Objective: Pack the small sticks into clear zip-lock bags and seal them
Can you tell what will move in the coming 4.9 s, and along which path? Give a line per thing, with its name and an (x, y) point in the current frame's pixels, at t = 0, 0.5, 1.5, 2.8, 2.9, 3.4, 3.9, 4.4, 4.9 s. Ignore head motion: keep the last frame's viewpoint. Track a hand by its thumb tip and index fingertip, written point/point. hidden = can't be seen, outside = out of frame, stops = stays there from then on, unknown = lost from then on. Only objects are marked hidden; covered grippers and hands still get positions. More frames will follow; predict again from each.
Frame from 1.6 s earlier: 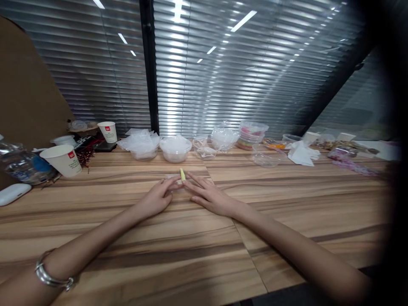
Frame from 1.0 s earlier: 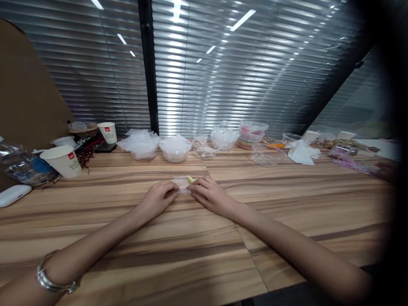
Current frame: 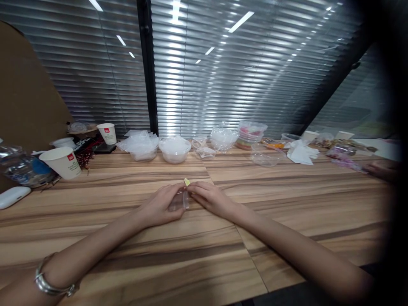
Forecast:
small yellow-green stick: (187, 183) (192, 188) (183, 199) (177, 209) (177, 209) (176, 210) (186, 188) (186, 194) (188, 192)
small clear zip-lock bag: (184, 199) (177, 197) (181, 205) (180, 208) (179, 209) (180, 209) (186, 187) (188, 191) (188, 192)
left hand: (183, 209)/(189, 188) (183, 203)/(185, 183) (179, 188)/(192, 189) (181, 188)/(192, 189) (181, 189)/(191, 190) (182, 189)/(189, 187) (181, 188)/(181, 185) (183, 192)/(182, 190) (184, 191)/(184, 189)
right hand: (195, 196)/(186, 191) (203, 179)/(201, 174) (197, 189)/(197, 189) (195, 203)/(185, 186) (194, 208)/(183, 186) (190, 208)/(181, 191) (196, 189)/(195, 171) (198, 191)/(192, 177) (196, 190)/(190, 180)

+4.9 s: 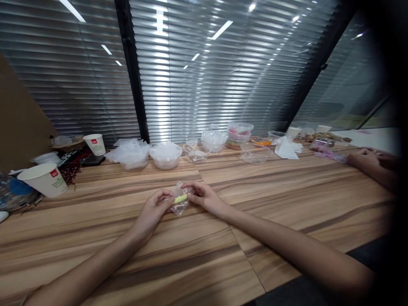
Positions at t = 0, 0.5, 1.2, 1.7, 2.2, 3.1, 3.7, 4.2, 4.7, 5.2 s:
small yellow-green stick: (180, 199) (181, 199) (171, 213) (170, 213) (169, 213) (164, 211) (178, 206) (178, 206) (177, 205) (181, 210)
small clear zip-lock bag: (180, 199) (180, 199) (172, 210) (171, 210) (171, 212) (169, 215) (172, 220) (172, 220) (172, 220) (178, 220)
left hand: (175, 198)/(176, 196) (176, 199)/(177, 196) (172, 194)/(181, 191) (171, 195)/(181, 195) (171, 194)/(184, 195) (169, 193)/(181, 205) (180, 209)/(185, 210) (181, 210)/(183, 213) (181, 209)/(179, 214) (180, 219)/(180, 222)
right hand: (188, 196)/(182, 186) (188, 196)/(184, 185) (184, 205)/(181, 188) (184, 205)/(181, 187) (185, 204)/(180, 186) (187, 200)/(180, 189) (187, 200)/(184, 194) (188, 197)/(187, 194) (189, 202)/(184, 200) (189, 206)/(191, 210)

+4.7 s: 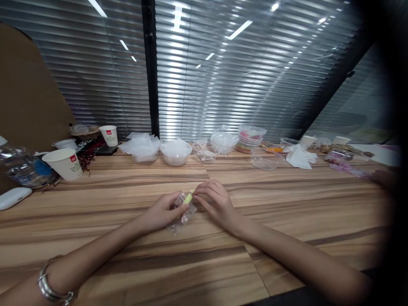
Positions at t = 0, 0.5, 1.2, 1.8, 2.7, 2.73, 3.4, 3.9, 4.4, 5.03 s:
small yellow-green stick: (187, 201) (189, 206) (191, 203) (187, 199) (188, 204) (188, 204) (186, 204) (182, 208) (181, 211) (179, 213)
small clear zip-lock bag: (181, 214) (186, 216) (181, 218) (179, 210) (179, 212) (180, 212) (182, 210) (183, 206) (182, 207) (182, 209)
left hand: (191, 205)/(188, 210) (189, 214)/(188, 218) (192, 210)/(187, 217) (188, 199)/(183, 205) (189, 203)/(186, 208) (189, 202)/(187, 207) (188, 200)/(192, 201) (188, 203)/(191, 190) (187, 200)/(191, 190) (185, 197)/(190, 190)
right hand: (198, 199)/(193, 196) (198, 203)/(200, 207) (201, 199)/(202, 203) (199, 198)/(201, 201) (196, 203)/(199, 208) (196, 202)/(200, 208) (197, 190)/(199, 194) (194, 200)/(190, 194) (194, 198)/(191, 197) (193, 201)/(190, 201)

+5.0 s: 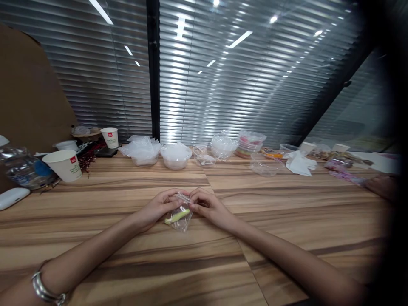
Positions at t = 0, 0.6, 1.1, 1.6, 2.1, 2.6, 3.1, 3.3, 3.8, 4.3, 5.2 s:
small yellow-green stick: (178, 217) (183, 192) (182, 193) (187, 192) (186, 191) (185, 194) (187, 210) (187, 208) (188, 203) (193, 217) (191, 214)
small clear zip-lock bag: (180, 213) (186, 191) (185, 192) (189, 192) (188, 191) (188, 193) (187, 207) (186, 209) (185, 202) (191, 214) (189, 209)
left hand: (184, 201)/(189, 194) (179, 192)/(181, 185) (179, 192)/(180, 188) (180, 193)/(185, 189) (179, 193)/(181, 186) (180, 193)/(180, 188) (185, 218)/(189, 188) (186, 217)/(186, 196) (187, 205)/(187, 188) (190, 214)/(193, 202) (189, 207)/(194, 198)
right hand: (192, 206)/(189, 206) (197, 196)/(198, 197) (196, 197)/(194, 196) (200, 190)/(199, 191) (199, 192)/(200, 193) (198, 192)/(199, 196) (196, 197)/(194, 201) (196, 198)/(192, 189) (192, 204)/(187, 194) (195, 199)/(186, 199) (195, 197)/(187, 198)

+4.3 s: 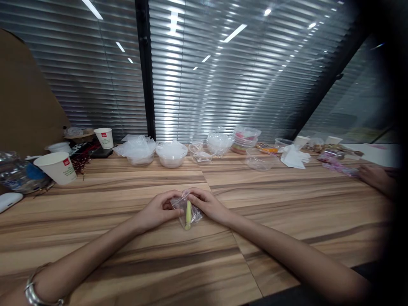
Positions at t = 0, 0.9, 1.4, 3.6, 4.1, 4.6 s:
small yellow-green stick: (189, 214) (187, 211) (189, 214) (189, 196) (183, 205) (183, 196)
small clear zip-lock bag: (187, 211) (185, 207) (188, 209) (186, 190) (184, 199) (193, 191)
right hand: (190, 196)/(182, 196) (190, 194)/(183, 195) (188, 199)/(188, 202) (192, 190)/(189, 192) (191, 192)/(187, 195) (195, 189)/(192, 187)

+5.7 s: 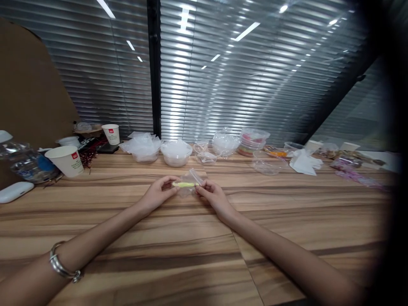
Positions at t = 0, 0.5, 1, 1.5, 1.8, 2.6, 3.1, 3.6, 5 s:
small yellow-green stick: (184, 184) (184, 187) (184, 188) (183, 194) (185, 188) (183, 188) (188, 195) (186, 195) (185, 186)
small clear zip-lock bag: (188, 183) (187, 186) (186, 188) (183, 194) (187, 189) (184, 188) (187, 195) (186, 194) (189, 188)
left hand: (181, 189)/(182, 181) (180, 189)/(180, 183) (177, 187)/(177, 187) (176, 189)/(176, 193) (179, 190)/(177, 189) (180, 187)/(182, 186) (185, 196)/(188, 194) (183, 193)/(187, 189) (180, 189)/(179, 183)
right hand: (198, 187)/(199, 190) (196, 189)/(197, 189) (194, 193)/(197, 194) (191, 203)/(198, 207) (196, 190)/(199, 193) (197, 189)/(199, 194) (197, 191)/(202, 197) (196, 191)/(199, 197) (197, 189)/(198, 193)

